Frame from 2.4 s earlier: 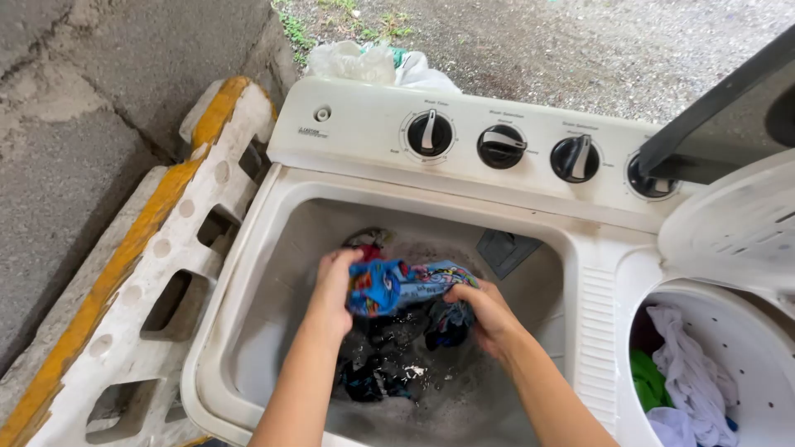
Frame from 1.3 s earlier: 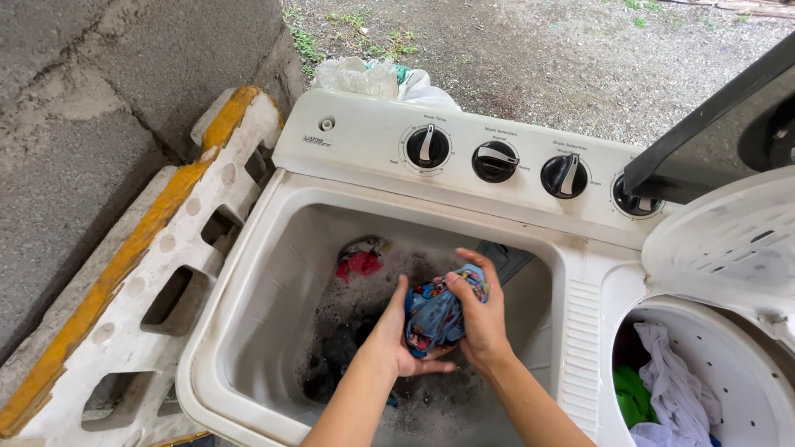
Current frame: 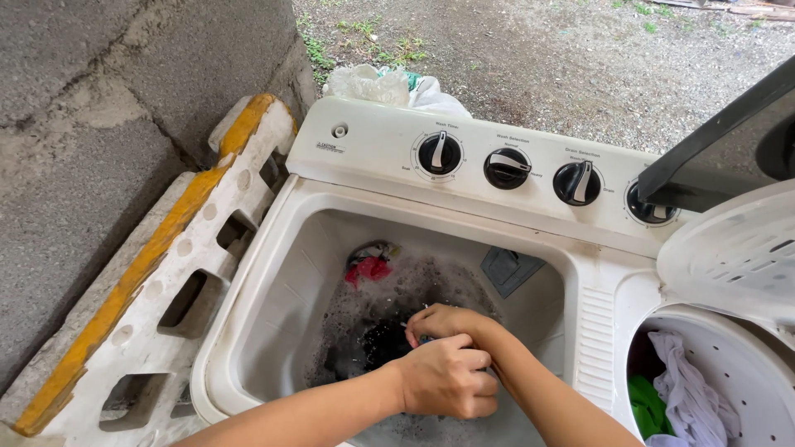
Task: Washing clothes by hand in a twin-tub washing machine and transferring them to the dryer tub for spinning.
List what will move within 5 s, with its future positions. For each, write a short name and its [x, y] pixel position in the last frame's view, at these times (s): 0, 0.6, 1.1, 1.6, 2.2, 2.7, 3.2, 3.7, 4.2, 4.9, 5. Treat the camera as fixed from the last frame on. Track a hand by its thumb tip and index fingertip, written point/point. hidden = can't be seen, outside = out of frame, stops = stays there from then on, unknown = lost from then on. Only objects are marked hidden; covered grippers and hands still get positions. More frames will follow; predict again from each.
blue cartoon-print garment: hidden [464, 303] [697, 330] [604, 346] [614, 334] [601, 332] [638, 343] stops
navy and gray-blue striped garment: [354, 354] [354, 354] [354, 354] [354, 354] [354, 354] [354, 354] [354, 354] [354, 354] [367, 394] [374, 377] [368, 374]
left hand: [473, 402]/[464, 402] [442, 277]/[431, 271] [520, 291]/[509, 269] [501, 301]/[492, 285] [480, 309]/[465, 291] [468, 311]/[452, 293] [418, 298]/[412, 282] [373, 338]/[380, 322] [359, 403]/[358, 392] [366, 354]/[363, 320] [376, 348]/[371, 335]
right hand: [417, 337]/[417, 349] [477, 287]/[475, 263] [750, 275]/[701, 266] [660, 327]/[645, 329] [596, 391]/[605, 333] [575, 386]/[579, 331] [584, 338]/[586, 328] [441, 351]/[442, 336] [447, 352]/[448, 342] [442, 354]/[442, 343] [443, 353]/[442, 337]

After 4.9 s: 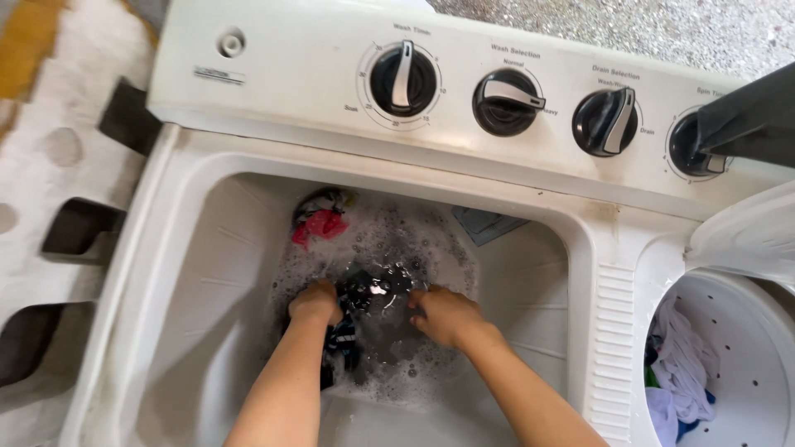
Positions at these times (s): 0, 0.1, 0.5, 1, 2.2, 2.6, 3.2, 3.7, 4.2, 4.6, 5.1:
navy and gray-blue striped garment: [338, 341] [330, 343] [368, 320] [348, 314] [452, 374] [472, 348] [513, 416] [521, 423] [516, 423] [505, 400] [502, 418]
left hand: [327, 317]/[320, 276] [338, 311]/[331, 293] [367, 306]/[382, 271] [284, 233]/[303, 197] [426, 281]/[419, 257] [362, 264]/[399, 287] [391, 284]/[429, 287] [372, 292]/[417, 289] [366, 280]/[418, 280] [421, 296]/[397, 297] [482, 396]/[494, 378]
right hand: [413, 322]/[412, 306] [415, 320]/[412, 298] [403, 322]/[404, 256] [424, 257]/[431, 231] [443, 287]/[456, 262] [490, 268]/[468, 270] [508, 241]/[446, 269] [496, 254]/[461, 265] [478, 296]/[452, 276] [483, 250]/[425, 279] [416, 269]/[412, 292]

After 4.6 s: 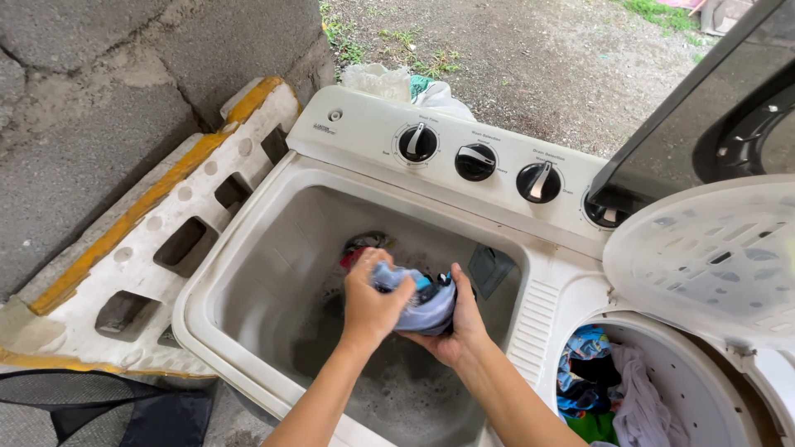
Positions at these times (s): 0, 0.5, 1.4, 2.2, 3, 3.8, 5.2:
navy and gray-blue striped garment: [420, 300] [429, 332] [599, 337] [622, 414] [609, 427] [628, 417] [653, 413]
left hand: [401, 273]/[385, 270] [427, 348]/[433, 325] [552, 352]/[530, 296] [592, 377]/[612, 345] [575, 392]/[638, 379] [589, 403]/[611, 382] [349, 308]/[368, 286]
right hand: [457, 265]/[415, 283] [413, 281]/[408, 300] [613, 261]/[601, 284] [633, 432]/[658, 384] [603, 439]/[632, 391] [628, 421]/[649, 352] [418, 328]/[421, 317]

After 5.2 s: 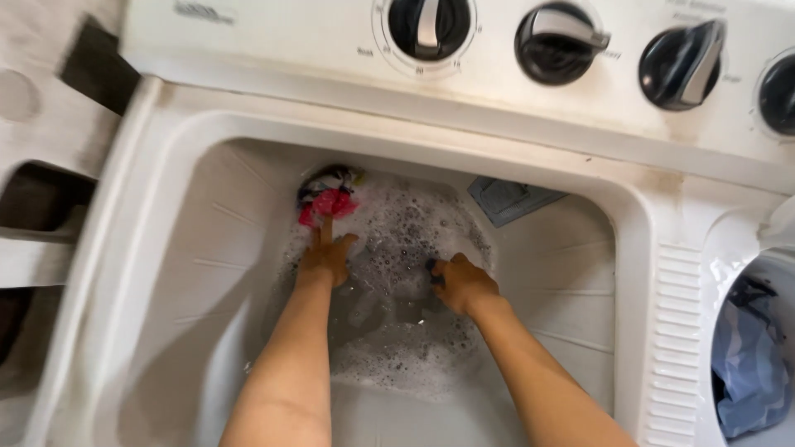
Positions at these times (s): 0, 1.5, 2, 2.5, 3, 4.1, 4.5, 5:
pink garment: [328, 206] hidden [409, 287] [434, 276] [438, 261] [427, 282] [438, 272] [439, 280]
white garment with green marks: hidden [367, 306] [358, 306] hidden hidden [332, 279] stops
left hand: [338, 269]/[356, 236] [355, 321]/[350, 305] [293, 326]/[289, 309] [354, 263]/[334, 246] [395, 244]/[411, 242] [405, 218]/[425, 238] [415, 240]/[414, 223] [477, 399]/[470, 400]
right hand: [436, 288]/[434, 269] [431, 314]/[410, 250] [409, 320]/[413, 305] [454, 244]/[431, 241] [496, 218]/[480, 224] [443, 239]/[429, 252] [491, 241]/[435, 248] [418, 262]/[429, 279]

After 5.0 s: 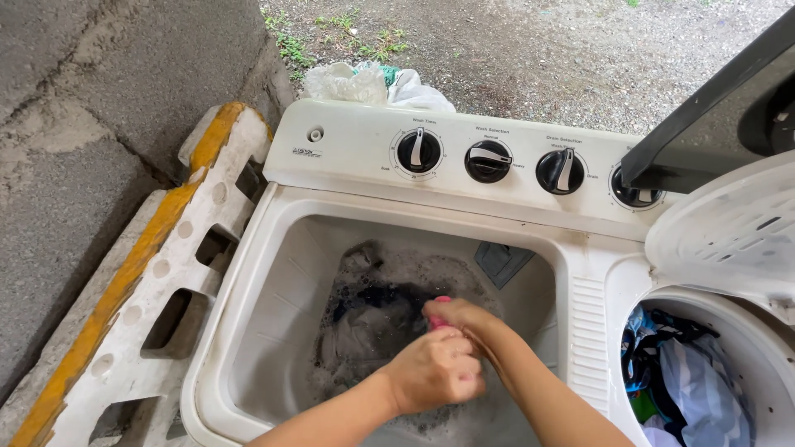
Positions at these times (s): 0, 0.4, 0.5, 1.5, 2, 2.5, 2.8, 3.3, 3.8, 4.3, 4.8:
pink garment: [440, 313] [429, 326] [434, 320] [730, 418] [651, 439] [661, 433] [696, 415] stops
white garment with green marks: [358, 338] [358, 338] [358, 338] [358, 338] [358, 338] [358, 338] [358, 338] [358, 338] [358, 338] [366, 336] [379, 345]
left hand: [467, 383]/[461, 382] [457, 411]/[446, 408] [462, 406]/[451, 401] outside/[687, 407] [605, 409]/[612, 406] [613, 396]/[619, 395] [658, 400]/[677, 395] [380, 339]/[382, 327] [360, 339]/[363, 317] [366, 350]/[358, 350] [392, 325]/[392, 318]
right hand: [427, 310]/[436, 324] [420, 322]/[437, 321] [421, 312]/[438, 318] [724, 391]/[713, 390] [684, 429]/[665, 420] [703, 431]/[676, 404] [689, 352]/[674, 338] [481, 336]/[479, 335] [437, 334]/[435, 331] [441, 344]/[438, 342] [428, 359]/[434, 321]

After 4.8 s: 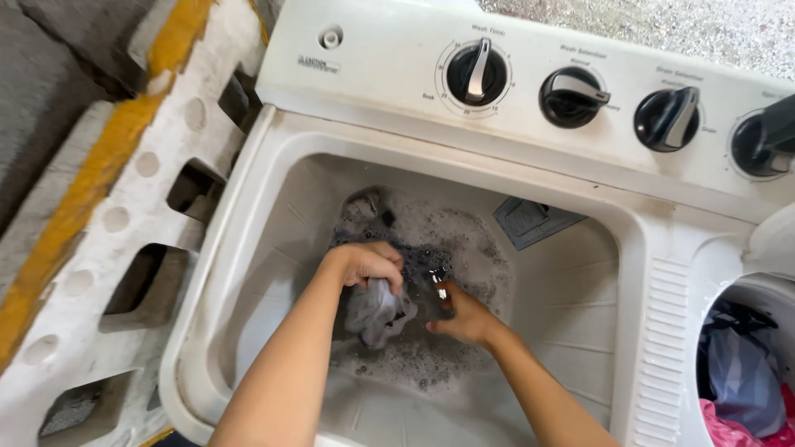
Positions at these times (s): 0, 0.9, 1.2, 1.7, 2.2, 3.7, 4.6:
white garment with green marks: [378, 310] [450, 278] [455, 280] [482, 320] [467, 314] outside [753, 354]
left hand: [395, 291]/[394, 281] [382, 239]/[435, 268] [410, 239]/[439, 242] [491, 328]/[499, 321] [501, 399]/[484, 396] [769, 393]/[749, 359] [667, 376]/[671, 349]
right hand: [430, 328]/[439, 286] [488, 275]/[472, 241] [500, 250]/[487, 232] [471, 254]/[451, 271] [433, 288]/[446, 291] outside [750, 366]/[766, 319]

